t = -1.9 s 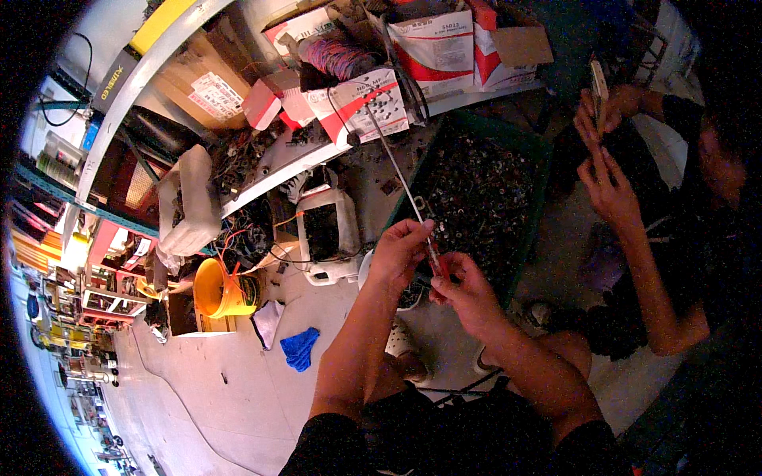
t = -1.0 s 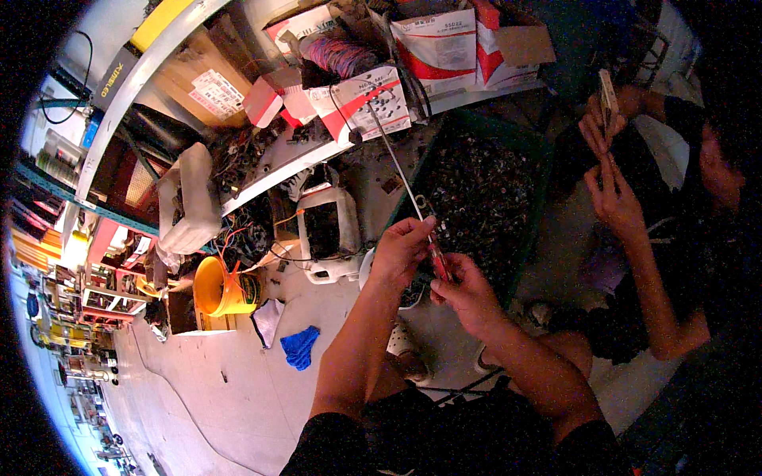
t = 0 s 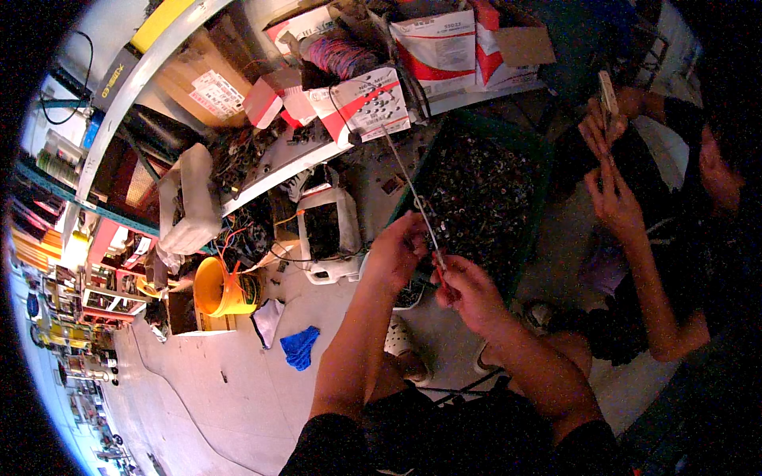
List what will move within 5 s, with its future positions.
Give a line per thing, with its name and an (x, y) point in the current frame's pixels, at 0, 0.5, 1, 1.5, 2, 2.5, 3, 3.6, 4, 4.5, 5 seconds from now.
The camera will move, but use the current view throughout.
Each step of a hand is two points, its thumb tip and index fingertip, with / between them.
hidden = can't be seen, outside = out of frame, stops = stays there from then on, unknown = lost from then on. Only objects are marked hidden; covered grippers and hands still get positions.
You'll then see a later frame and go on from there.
long red-handled screwdriver: (417, 198) (410, 206) (392, 220) (390, 244) (403, 243) (411, 240) (409, 240) (423, 196) (422, 196) (419, 199) (413, 199)
handful of small metal fasteners: (416, 242) (376, 228) (350, 217) (332, 221) (330, 221) (328, 220) (329, 219) hidden hidden hidden hidden
left hand: (410, 220)/(419, 220) (370, 215)/(376, 207) (337, 201)/(344, 194) (320, 203)/(330, 194) (318, 204)/(327, 194) (310, 202)/(317, 199) (317, 198)/(327, 193) (428, 206)/(441, 209) (429, 204)/(438, 200) (425, 204)/(433, 202) (417, 199)/(425, 201)
right hand: (445, 275)/(439, 261) (453, 297)/(454, 280) (458, 293)/(451, 280) (460, 280)/(464, 279) (468, 273)/(475, 272) (480, 269)/(485, 268) (474, 278)/(479, 270) (457, 272)/(455, 268) (445, 261)/(445, 261) (443, 260)/(442, 263) (435, 276)/(442, 258)

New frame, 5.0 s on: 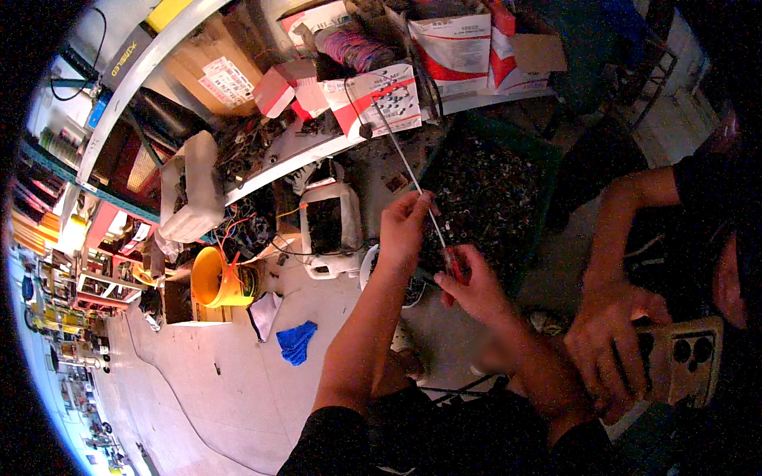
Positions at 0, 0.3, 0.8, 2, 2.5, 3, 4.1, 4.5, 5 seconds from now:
left hand: (427, 196)/(434, 199) (423, 195)/(424, 201) (423, 224)/(438, 230) (430, 218)/(433, 229) (426, 220)/(438, 220) (431, 218)/(431, 227) (431, 219)/(430, 230) (428, 220)/(439, 223) (432, 220)/(427, 228)
right hand: (441, 274)/(448, 257) (440, 277)/(440, 270) (449, 266)/(432, 273) (441, 271)/(431, 269) (452, 263)/(437, 263) (440, 277)/(440, 263) (438, 279)/(440, 267) (450, 269)/(438, 268) (445, 272)/(437, 261)

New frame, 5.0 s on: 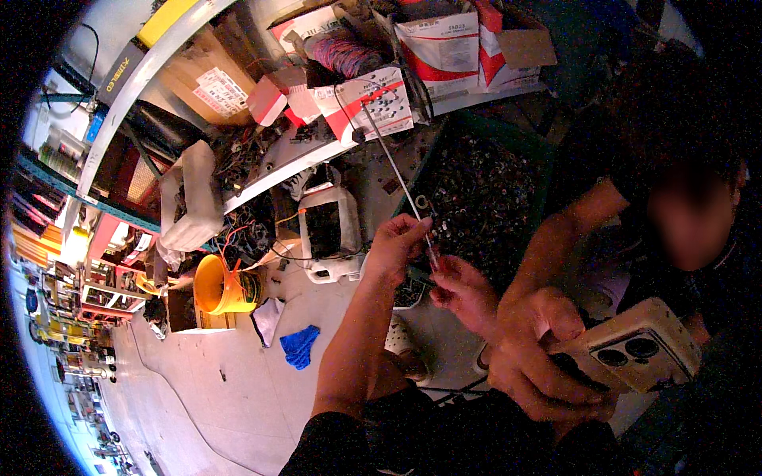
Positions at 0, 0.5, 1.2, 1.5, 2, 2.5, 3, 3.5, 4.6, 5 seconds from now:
left hand: (425, 221)/(421, 230) (425, 220)/(435, 223) (424, 216)/(427, 228) (417, 219)/(430, 224) (423, 218)/(421, 234) (421, 216)/(430, 223) (418, 213)/(424, 225) (422, 216)/(421, 227) (424, 215)/(430, 223) (425, 216)/(429, 226)
right hand: (439, 272)/(432, 262) (456, 262)/(435, 265) (445, 270)/(431, 270) (451, 263)/(431, 268) (437, 275)/(434, 271) (455, 261)/(438, 263) (445, 270)/(433, 271) (441, 272)/(431, 268) (445, 271)/(434, 265) (455, 260)/(439, 257)

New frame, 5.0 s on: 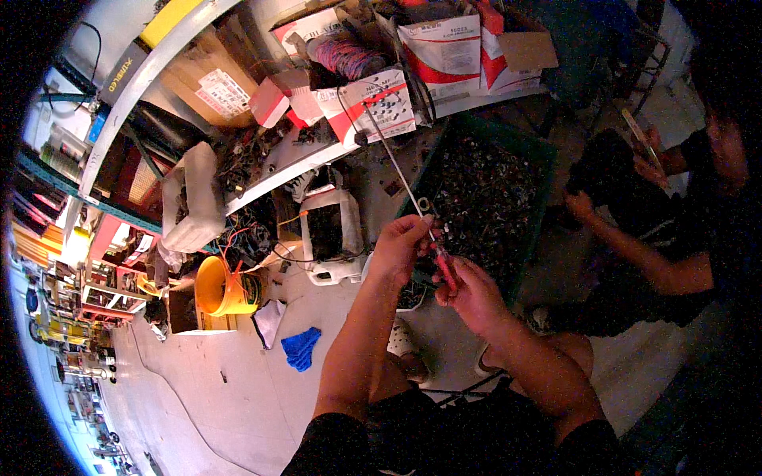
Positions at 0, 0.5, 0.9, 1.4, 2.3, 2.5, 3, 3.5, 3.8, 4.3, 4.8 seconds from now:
long red-handled screwdriver: (413, 199) (416, 198) (417, 197) (422, 195) (414, 195) (416, 196) (425, 192) (416, 217) (403, 229) (387, 254) (388, 256)
handful of small metal fasteners: hidden hidden hidden hidden hidden hidden (398, 237) (368, 223) (361, 221) (317, 219) (302, 217)
left hand: (429, 218)/(432, 227) (430, 216)/(440, 222) (433, 216)/(430, 228) (438, 215)/(449, 220) (418, 209)/(435, 216) (421, 210)/(436, 217) (395, 220)/(398, 216) (357, 209)/(364, 202) (353, 208)/(360, 199) (304, 204)/(308, 192) (286, 206)/(284, 194)
right hand: (458, 262)/(442, 259) (460, 264)/(443, 263) (452, 265)/(446, 260) (471, 254)/(450, 263) (462, 264)/(442, 270) (453, 264)/(446, 265) (464, 248)/(448, 245) (443, 294)/(441, 281) (447, 288)/(448, 280) (454, 291)/(456, 292) (455, 291)/(460, 294)

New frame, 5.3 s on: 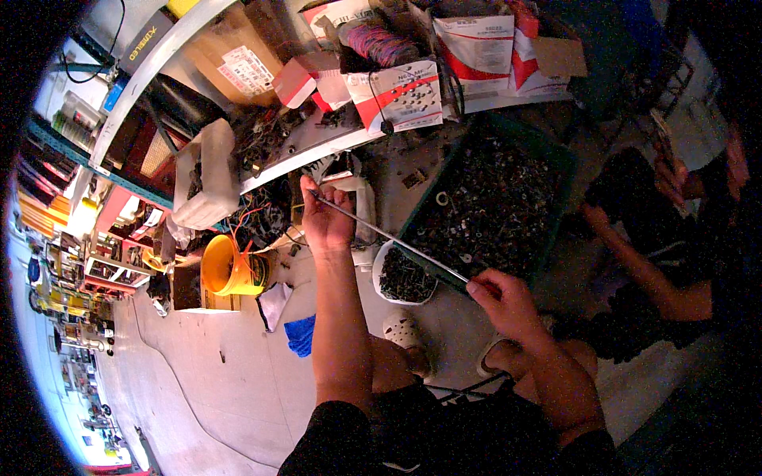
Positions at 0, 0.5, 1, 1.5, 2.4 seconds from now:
left hand: (304, 187)/(304, 177) (302, 189)/(304, 181) (298, 190)/(301, 185) (302, 191)/(307, 183) (311, 181)/(322, 177)
right hand: (471, 288)/(476, 287) (466, 292)/(471, 291) (464, 292)/(469, 291) (465, 291)/(470, 289) (454, 303)/(455, 305)

